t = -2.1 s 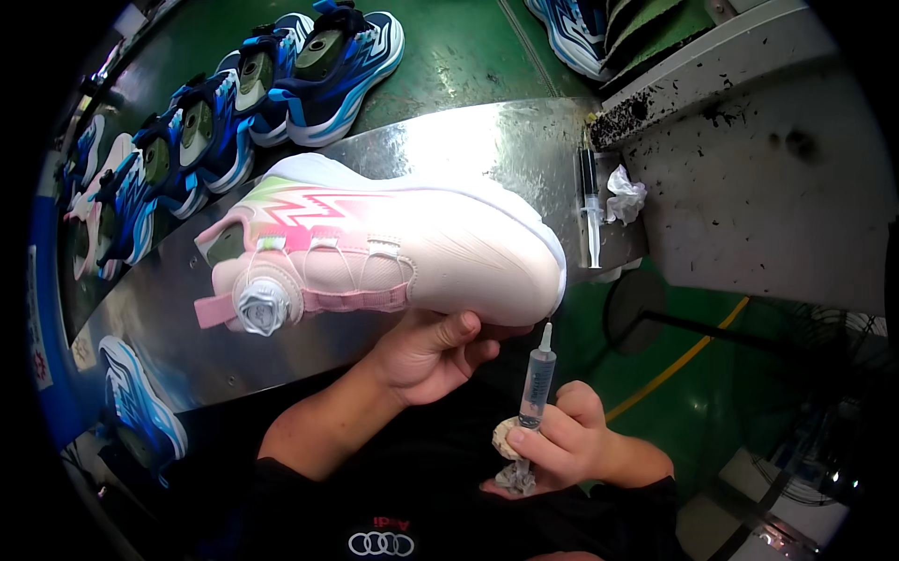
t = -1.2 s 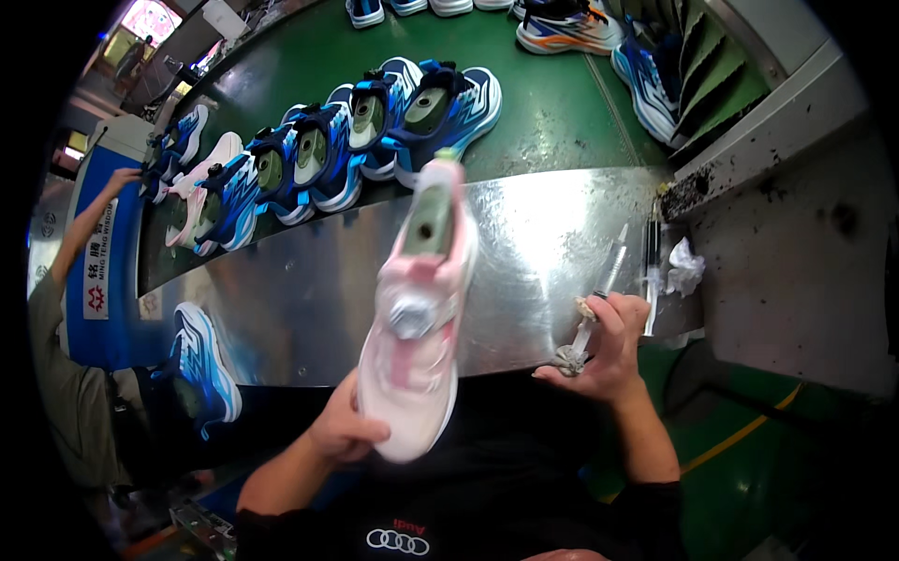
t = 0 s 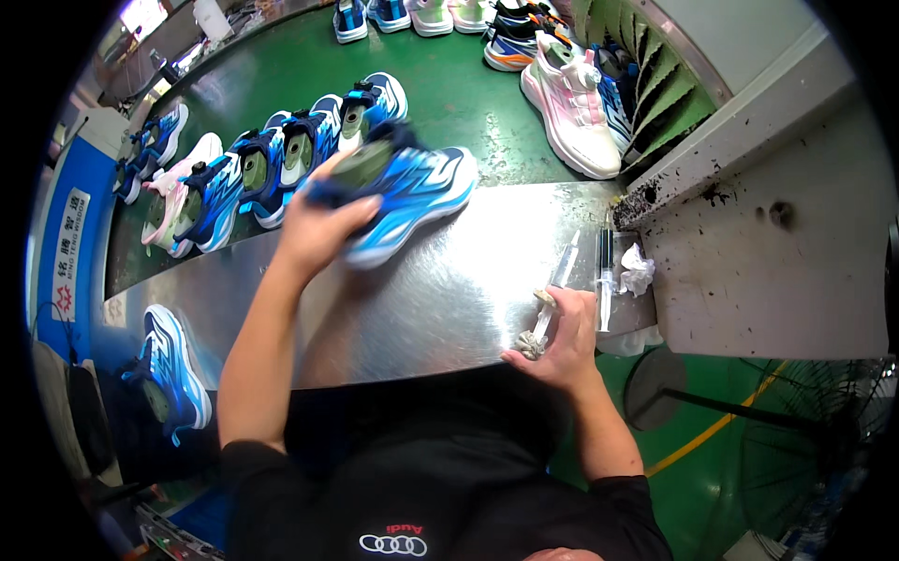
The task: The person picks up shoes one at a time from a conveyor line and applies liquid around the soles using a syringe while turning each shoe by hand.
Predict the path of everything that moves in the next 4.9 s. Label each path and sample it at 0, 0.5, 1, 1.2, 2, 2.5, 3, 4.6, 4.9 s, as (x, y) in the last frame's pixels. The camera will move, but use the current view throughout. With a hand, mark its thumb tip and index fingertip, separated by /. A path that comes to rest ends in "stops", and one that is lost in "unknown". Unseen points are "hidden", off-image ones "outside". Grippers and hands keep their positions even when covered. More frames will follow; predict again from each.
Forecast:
clear syringe with padded plunger: (556, 290) (549, 308) (540, 330) (490, 326) (386, 335) (421, 336) (440, 339) (460, 398) (447, 388)
navy and blue sneaker: (393, 192) (346, 303) (346, 318) (355, 323) (376, 341) (357, 327) (336, 311) (327, 321) (314, 333)
left hand: (375, 206)/(359, 156) (289, 268)/(287, 236) (313, 272)/(314, 209) (315, 297)/(320, 230) (335, 345)/(327, 263) (314, 315)/(318, 240) (292, 262)/(322, 216) (256, 256)/(279, 247) (240, 304)/(253, 292)
right hand: (505, 348)/(553, 288) (523, 387)/(554, 302) (573, 429)/(555, 312) (669, 451)/(506, 321) (502, 469)/(389, 318) (544, 476)/(431, 341) (563, 461)/(458, 353) (535, 495)/(468, 405) (505, 490)/(449, 392)

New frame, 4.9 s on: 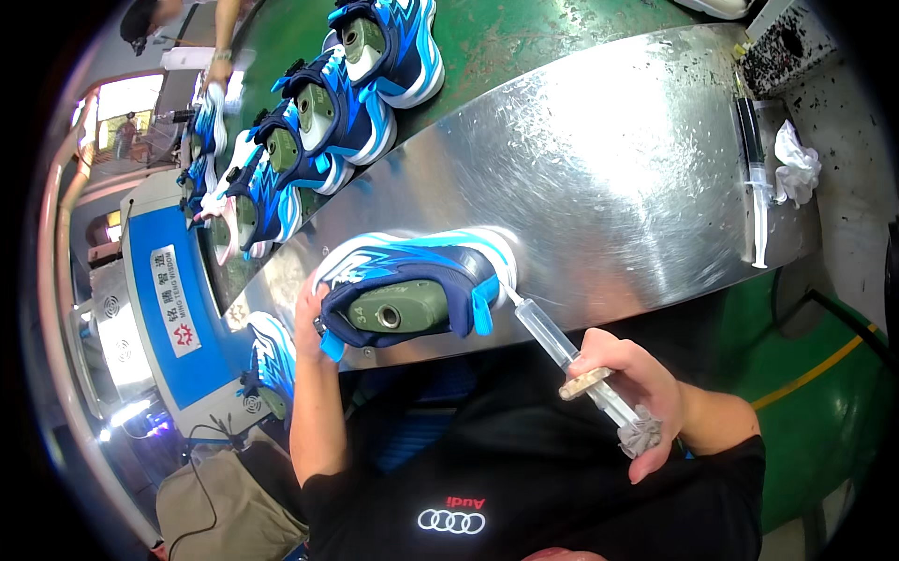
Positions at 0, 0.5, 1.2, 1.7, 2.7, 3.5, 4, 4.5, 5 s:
clear syringe with padded plunger: (569, 359) (536, 371) (596, 482) (643, 495) (617, 429) (682, 299) (682, 285) (673, 274) (658, 268)
navy and blue sneaker: (414, 288) (426, 330) (447, 327) (484, 309) (472, 263) (395, 342) outside stops
navy and blue sneaker: (391, 48) (391, 48) (391, 48) (391, 48) (391, 48) (391, 48) (391, 48) (380, 15) outside
left hand: (322, 285)/(337, 262) (395, 406)/(403, 347) (510, 411)/(549, 356) (548, 371)/(574, 318) (539, 330)/(591, 291) (422, 438)/(454, 354) (515, 87)/(494, 63) (412, 23)/outside outside
right hand: (628, 492)/(571, 369) (575, 499)/(538, 388) outside/(590, 511) outside/(621, 542) (557, 496)/(571, 462) (616, 402)/(668, 338) (646, 396)/(663, 318) (655, 387)/(650, 308) (657, 371)/(642, 290)

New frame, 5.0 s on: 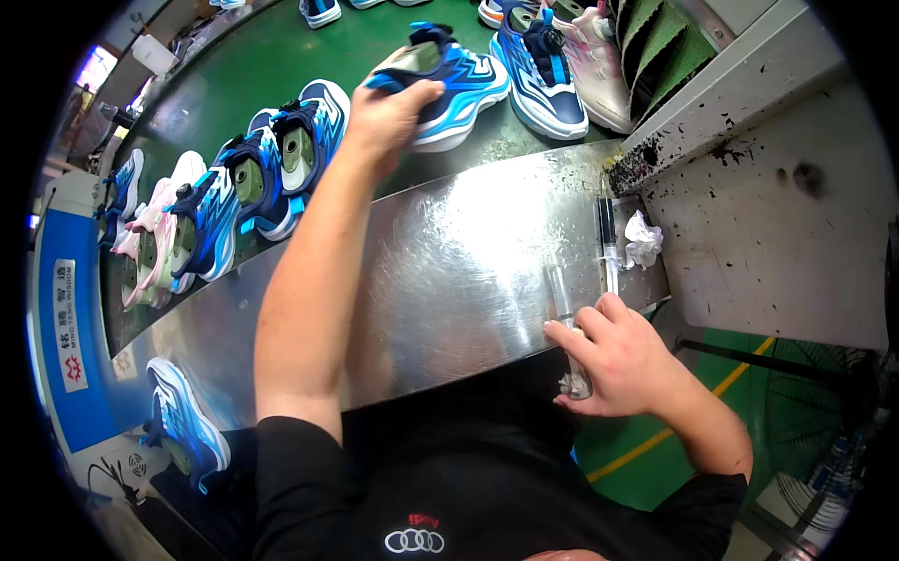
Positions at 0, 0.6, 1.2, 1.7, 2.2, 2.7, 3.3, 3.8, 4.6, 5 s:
clear syringe with padded plunger: (565, 316) (542, 299) (558, 343) (446, 364) (357, 367) (363, 366) (429, 350) (437, 364) (471, 409) (472, 411)
navy and blue sneaker: (438, 93) (352, 317) (395, 310) (348, 336) (362, 349) (352, 347) (328, 334) (311, 323) stops
left hand: (443, 91)/(421, 62) (328, 399)/(281, 332) (353, 240)/(332, 207) (288, 337)/(279, 252) (314, 376)/(284, 284) (302, 366)/(283, 275) (265, 321)/(273, 243) (239, 291)/(275, 225) (225, 263)/(259, 229) (220, 267)/(250, 235)
right hand: (572, 391)/(556, 328) (558, 381)/(543, 320) (555, 433)/(567, 330) (669, 530)/(464, 366) (541, 553)/(354, 363) (540, 552)/(367, 382) (594, 482)/(437, 360) (577, 479)/(449, 370) (586, 493)/(482, 418) (581, 492)/(481, 417)

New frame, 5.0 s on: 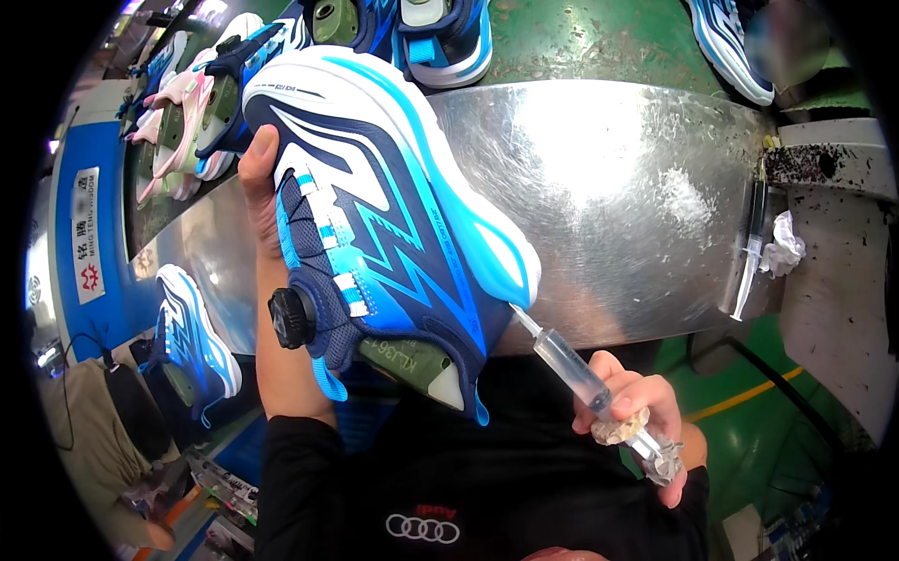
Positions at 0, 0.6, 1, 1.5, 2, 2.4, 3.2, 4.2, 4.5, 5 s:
clear syringe with padded plunger: (589, 390) (561, 352) (524, 360) (526, 414) (616, 509) (644, 491) (609, 445) (686, 414) (688, 266) (696, 256)
navy and blue sneaker: (386, 231) (358, 262) (368, 288) (400, 312) (438, 305) (477, 291) (469, 257) (434, 275) (406, 320) outside
left hand: (247, 145)/(301, 99) (237, 232)/(263, 209) (286, 370)/(287, 312) (400, 435)/(414, 351) (502, 407)/(546, 366) (544, 370)/(574, 319) (563, 348)/(607, 322) (489, 385)/(550, 342) (397, 445)/(418, 337) (541, 92)/(507, 53)
right hand: (673, 511)/(607, 408) (631, 490)/(570, 369) (567, 499)/(533, 378) (570, 556)/(530, 429) outside/(618, 547) outside/(633, 541) (531, 519)/(572, 486) (565, 476)/(641, 457) (594, 347)/(676, 283) (597, 340)/(688, 268)

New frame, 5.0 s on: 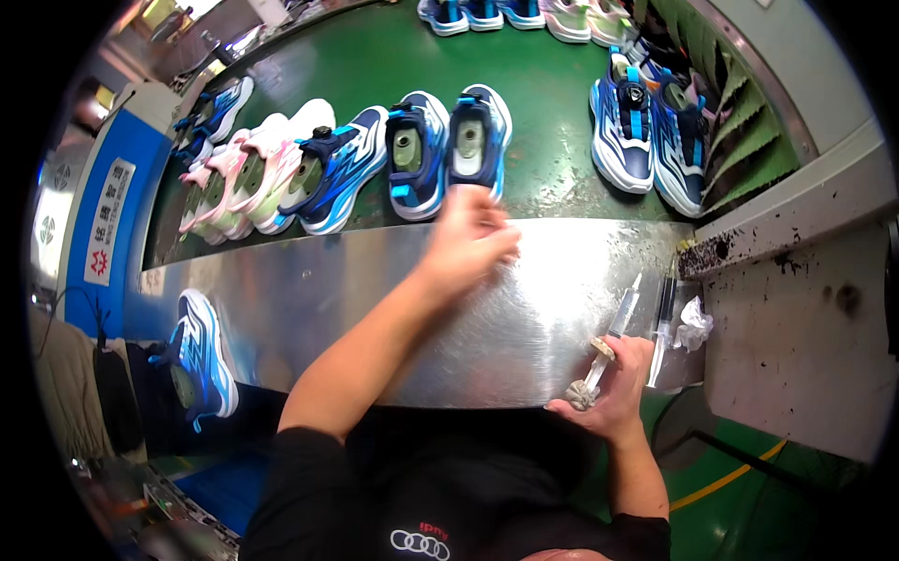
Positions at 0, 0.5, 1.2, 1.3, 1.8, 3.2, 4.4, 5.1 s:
clear syringe with padded plunger: (615, 332) (609, 332) (614, 351) (611, 357) (590, 395) (482, 377) (499, 441) (506, 445)
navy and blue sneaker: (478, 140) (474, 142) (408, 314) (408, 314) (406, 331) (398, 355) (388, 321) (389, 329)
left hand: (518, 232)/(502, 205) (486, 168)/(451, 105) (367, 384)/(346, 308) (353, 296)/(349, 254) (379, 271)/(397, 211) (358, 337)/(377, 254) (327, 240)/(374, 222) (326, 233)/(356, 225)
right hand: (548, 398)/(608, 339) (542, 402)/(600, 340) (564, 426)/(612, 348) (569, 435)/(615, 352) (609, 529)/(604, 382) (611, 528)/(493, 412) (580, 554)/(512, 455) (573, 548)/(518, 457)

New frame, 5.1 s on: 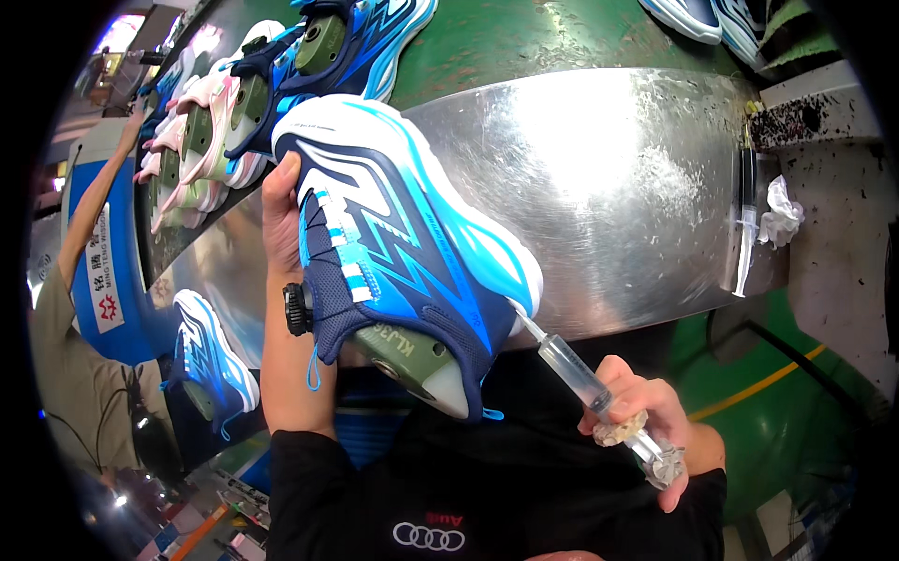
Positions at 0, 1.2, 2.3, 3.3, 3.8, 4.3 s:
clear syringe with padded plunger: (590, 390) (526, 392) (640, 500) (607, 436) (602, 433) (680, 335)
navy and blue sneaker: (400, 255) (412, 318) (481, 296) (478, 250) (478, 243) (412, 304)
left hand: (286, 157)/(325, 133) (396, 439)/(407, 361) (544, 383)/(575, 339) (564, 351)/(606, 319) (567, 345)/(606, 316) (436, 436)/(475, 362)
right hand: (673, 518)/(610, 411) (565, 540)/(535, 419) outside/(624, 548) (538, 498)/(564, 471) (536, 491)/(567, 466) (590, 402)/(663, 355)

